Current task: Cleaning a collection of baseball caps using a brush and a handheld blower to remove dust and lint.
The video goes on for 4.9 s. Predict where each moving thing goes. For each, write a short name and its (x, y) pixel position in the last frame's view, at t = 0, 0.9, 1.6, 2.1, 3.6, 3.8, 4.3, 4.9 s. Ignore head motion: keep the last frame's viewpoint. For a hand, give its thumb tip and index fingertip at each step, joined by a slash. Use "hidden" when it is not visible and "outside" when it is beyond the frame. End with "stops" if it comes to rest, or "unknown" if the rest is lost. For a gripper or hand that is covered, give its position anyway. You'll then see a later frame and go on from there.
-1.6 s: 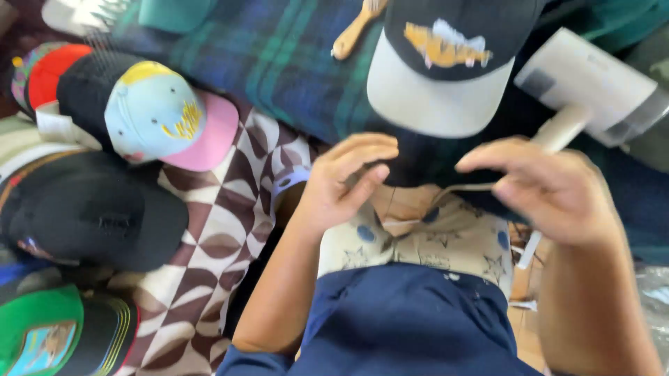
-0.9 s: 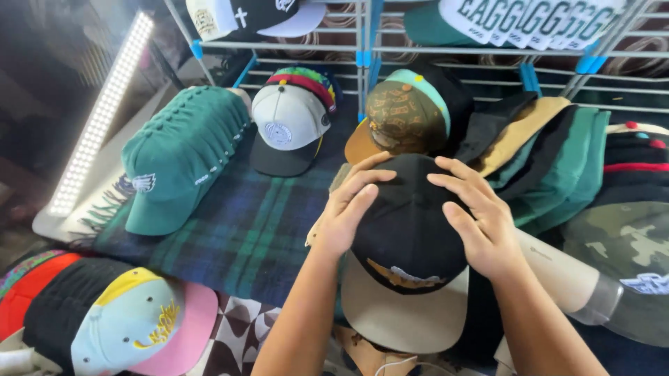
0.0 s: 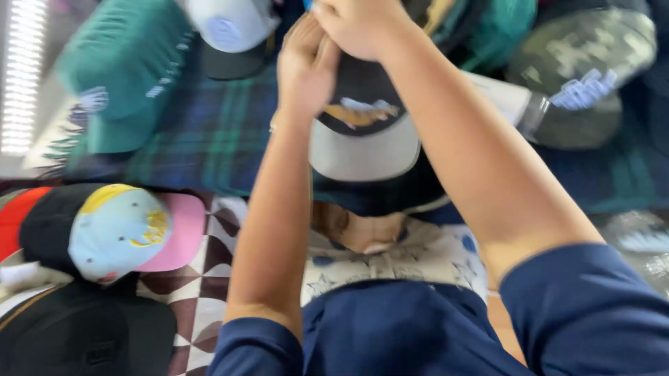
black cap with gray brim and fish logo: (363, 104) (365, 115) (364, 127) (352, 137) (354, 117) (354, 117) (342, 108) (350, 107)
left hand: (340, 36)/(343, 34) (346, 43)/(338, 23) (425, 107)/(411, 109) (306, 86)/(306, 62) (273, 159)/(282, 149) (286, 162)/(281, 144) (284, 150)/(279, 132) (283, 160)/(275, 132)
right hand: (324, 10)/(332, 20) (350, 16)/(346, 18) unknown

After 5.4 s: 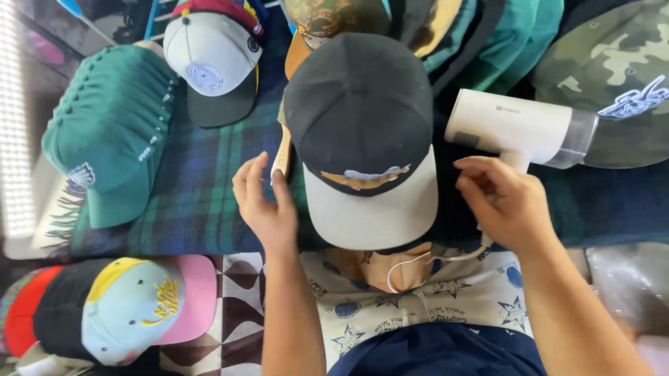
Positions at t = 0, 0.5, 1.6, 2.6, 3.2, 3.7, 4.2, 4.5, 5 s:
wooden brush with pale bristles: (283, 144) (263, 118) outside (244, 25) (320, 41) (298, 41) outside (561, 2) (452, 19)
left hand: (277, 174)/(267, 156) (265, 159)/(260, 143) (298, 158)/(284, 135) (306, 151)/(308, 162) (303, 147)/(307, 164) (311, 151)/(314, 164) (314, 155)/(317, 167) (310, 158)/(314, 166) (324, 177)/(329, 186)
right hand: (465, 185)/(462, 165) (482, 183)/(479, 167) outside (251, 9)/(255, 43) outside/(320, 13) outside/(296, 41) outside (613, 7)/outside (474, 44)/(446, 13)

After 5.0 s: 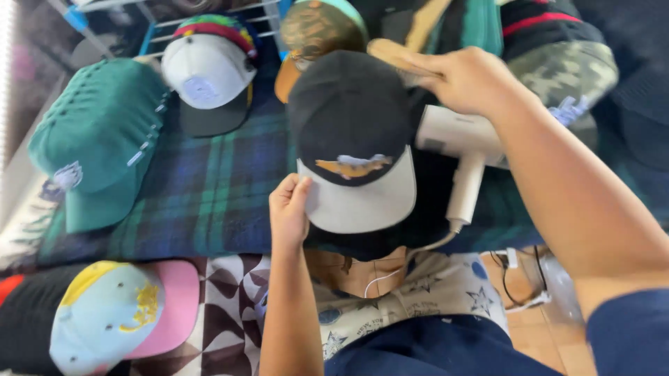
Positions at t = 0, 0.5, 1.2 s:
wooden brush with pale bristles: (412, 63) (426, 52) (446, 117)
left hand: (306, 181)/(310, 190) (290, 127)/(279, 109) (351, 69)/(364, 64)
right hand: (428, 82)/(407, 58) (445, 71)/(430, 42) (454, 144)/(457, 111)

